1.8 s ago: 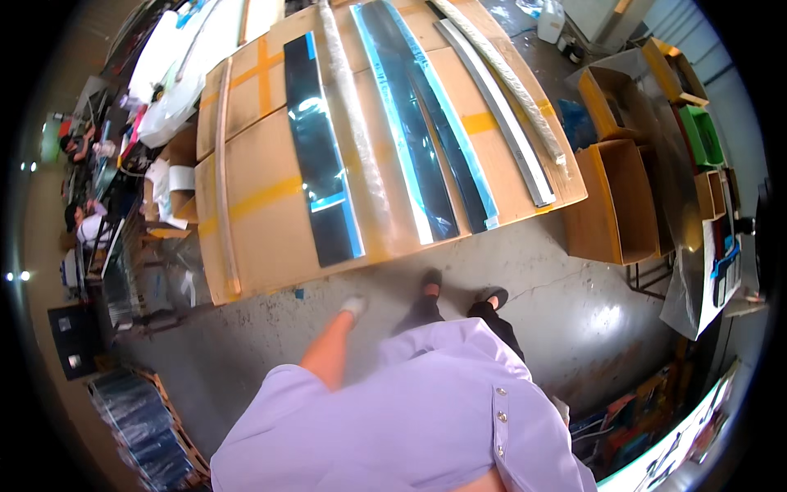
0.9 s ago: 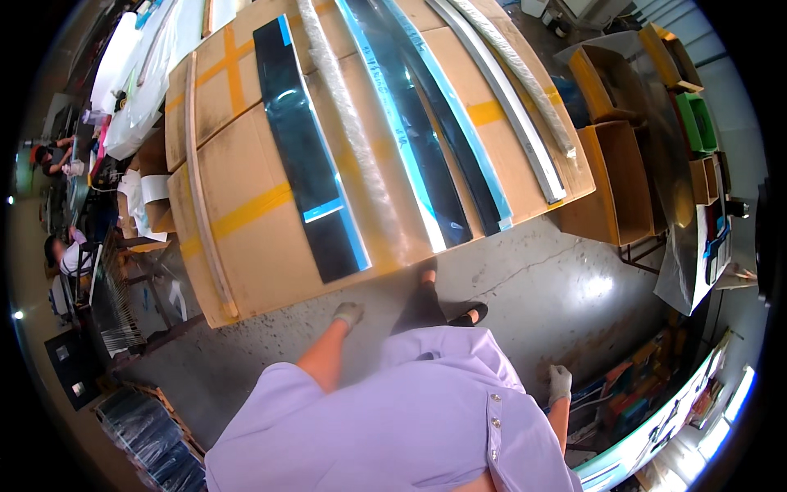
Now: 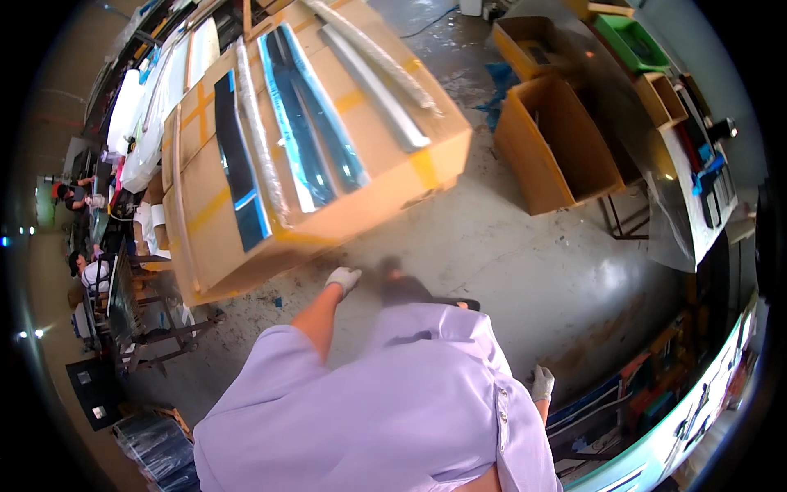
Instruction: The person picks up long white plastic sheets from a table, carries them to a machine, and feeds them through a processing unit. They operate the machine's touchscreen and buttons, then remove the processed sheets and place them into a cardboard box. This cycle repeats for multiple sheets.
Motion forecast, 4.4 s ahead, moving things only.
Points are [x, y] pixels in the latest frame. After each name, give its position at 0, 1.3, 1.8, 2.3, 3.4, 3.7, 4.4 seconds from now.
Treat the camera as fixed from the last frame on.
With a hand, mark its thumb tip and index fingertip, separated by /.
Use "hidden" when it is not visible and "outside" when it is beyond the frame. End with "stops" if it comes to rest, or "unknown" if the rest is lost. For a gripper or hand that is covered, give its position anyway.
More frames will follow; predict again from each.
left hand: [362, 273]/[358, 283] [713, 336]/[712, 328] [735, 299]/[733, 293] [736, 313]/[736, 321] [736, 312]/[737, 320] [736, 312]/[736, 320] [716, 346]/[719, 359]
right hand: [537, 368]/[533, 369] [657, 416]/[655, 419] [686, 387]/[684, 389] [696, 371]/[693, 378] stops

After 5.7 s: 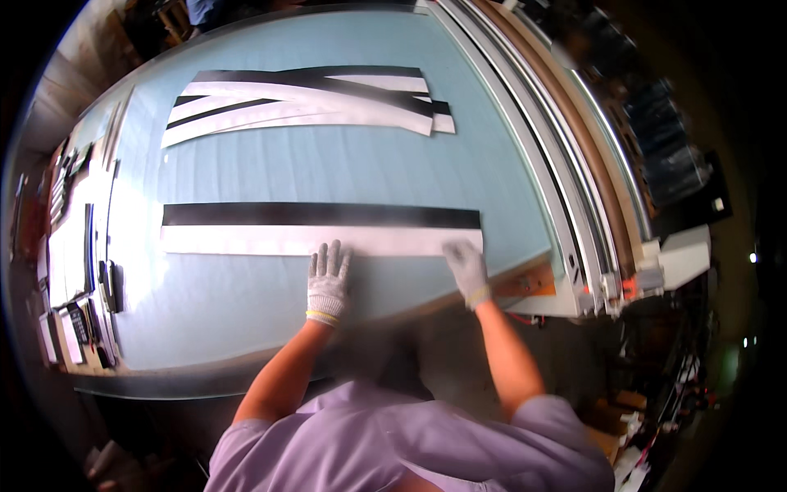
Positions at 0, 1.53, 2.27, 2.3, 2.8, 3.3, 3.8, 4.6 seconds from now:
long black-and-white sheet: [322, 229] [366, 223] stops
long black-and-white sheet: [314, 97] [332, 230] [368, 218] stops
long black-and-white sheet: [307, 113] [307, 113] [295, 101] [295, 101] [316, 164] [340, 235] [349, 239] [340, 250]
long black-and-white sheet: hidden [302, 96] [302, 96] [302, 96] [302, 96] [302, 96] [312, 104] [348, 198]
left hand: [356, 282]/[350, 249] [347, 272]/[331, 243] [358, 255]/[341, 232] [359, 256]/[342, 232] [373, 248]/[354, 233] [334, 244]/[332, 246] [369, 284]/[350, 260] [373, 285]/[345, 258]
right hand: [449, 251]/[450, 246] [479, 195]/[475, 180] [441, 115]/[437, 111] [439, 116]/[437, 114] [447, 200]/[450, 198] [486, 287]/[477, 270] [436, 135]/[424, 108] [466, 232]/[457, 221]

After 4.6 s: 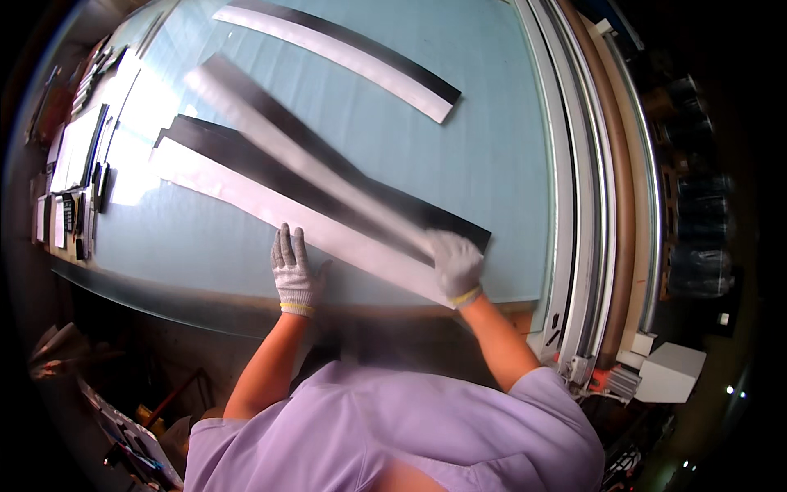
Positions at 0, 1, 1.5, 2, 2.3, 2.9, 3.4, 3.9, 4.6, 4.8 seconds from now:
long black-and-white sheet: [344, 191] [344, 191] [344, 191] [343, 204] [316, 256] [318, 284] [300, 276] [317, 297] [369, 373] [412, 399]
long black-and-white sheet: [347, 187] [347, 187] [347, 187] [346, 203] hidden hidden hidden hidden hidden hidden
long black-and-white sheet: [322, 166] [315, 201] [315, 201] [335, 203] hidden hidden hidden hidden hidden hidden
long black-and-white sheet: [344, 49] [348, 49] [335, 189] [354, 194] [327, 251] [324, 280] [273, 301] [290, 310] [345, 393] [396, 427]
left hand: [324, 263]/[298, 228] [337, 270]/[333, 238] [332, 260]/[328, 236] [319, 349]/[325, 350] [335, 341]/[345, 334] [349, 383]/[348, 373] [364, 376]/[361, 365] [306, 336]/[322, 330] [324, 351]/[347, 341] [385, 439]/[402, 429]
right hand: [439, 246]/[433, 231] [422, 100]/[423, 93] [422, 311]/[422, 303] [450, 240]/[468, 231] [389, 331]/[405, 317] [340, 306]/[359, 279] [355, 339]/[370, 319] [369, 394]/[374, 369] [453, 482]/[464, 476] outside

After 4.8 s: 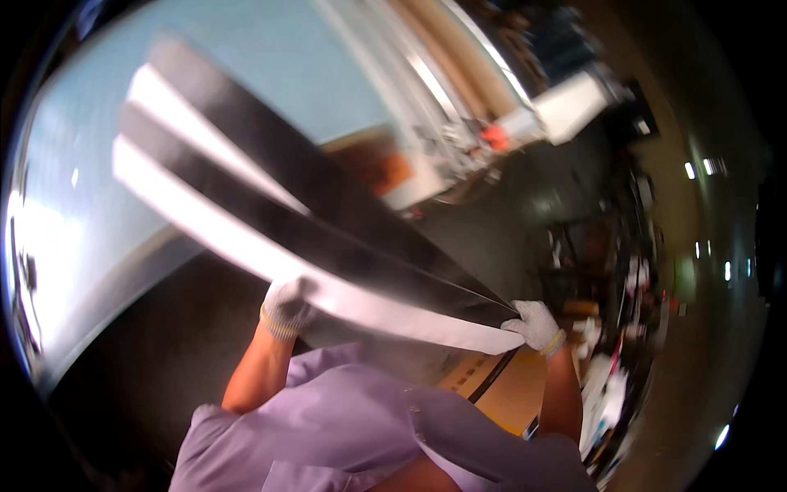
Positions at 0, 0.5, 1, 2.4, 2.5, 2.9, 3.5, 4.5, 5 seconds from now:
long black-and-white sheet: [301, 240] [527, 238] [582, 221] [510, 26] [500, 16] outside outside outside outside
long black-and-white sheet: [289, 261] [512, 241] [571, 221] [507, 29] [499, 19] outside outside outside outside
left hand: [294, 289]/[306, 269] [533, 295]/[537, 281] [575, 233]/[576, 235] [517, 27]/[517, 29] [507, 15]/[507, 17] outside outside outside outside
right hand: [505, 323]/[510, 322] [535, 376]/[535, 373] [569, 322]/[567, 323] [546, 74]/[544, 72] [536, 60]/[533, 58] [497, 6]/[495, 6] outside outside outside

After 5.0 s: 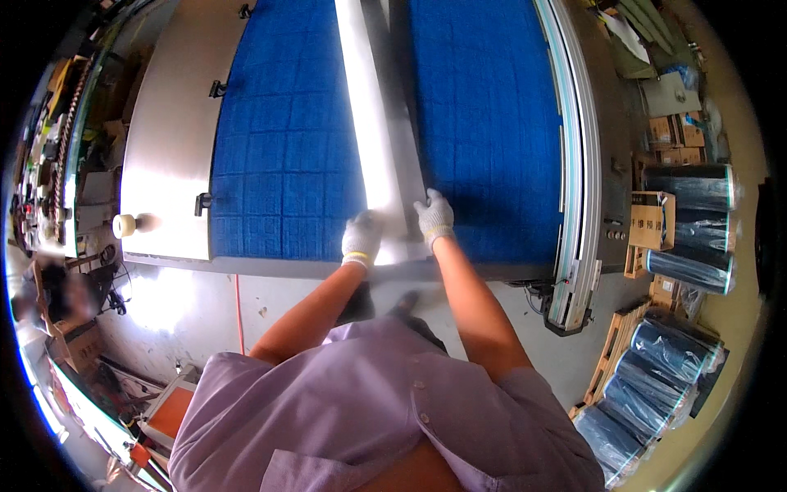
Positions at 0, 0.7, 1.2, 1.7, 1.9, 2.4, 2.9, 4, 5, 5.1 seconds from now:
long black-and-white sheet: [381, 123] [418, 140] [708, 98] [611, 182] [571, 127] [529, 153] hidden hidden hidden hidden
left hand: [379, 222]/[363, 214] [380, 183]/[391, 151] unknown
right hand: [417, 203]/[426, 191] [479, 216]/[474, 208] [561, 236]/[595, 192] [564, 256]/[561, 252] [560, 207]/[555, 199] [615, 249]/[612, 243] [616, 215]/[618, 209] [606, 203]/[606, 196] stops

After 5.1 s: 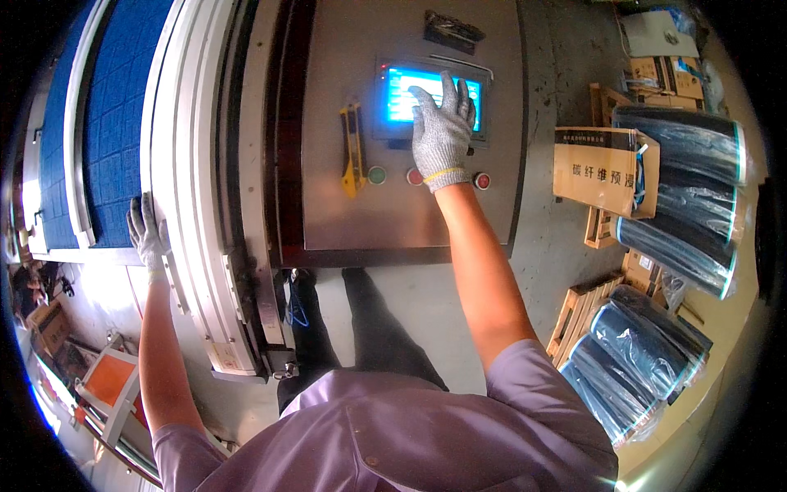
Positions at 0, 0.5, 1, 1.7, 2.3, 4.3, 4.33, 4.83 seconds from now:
left hand: [159, 217]/[142, 196] [158, 218]/[140, 197] [158, 218]/[141, 198] [158, 218]/[141, 198] [161, 217]/[143, 196] [174, 214]/[150, 194] [174, 214]/[150, 194] [171, 213]/[145, 217]
right hand: [421, 109]/[415, 91] [458, 120]/[457, 104] [441, 104]/[440, 88] [433, 114]/[429, 99] [447, 154]/[444, 142] [383, 183]/[412, 168] stops

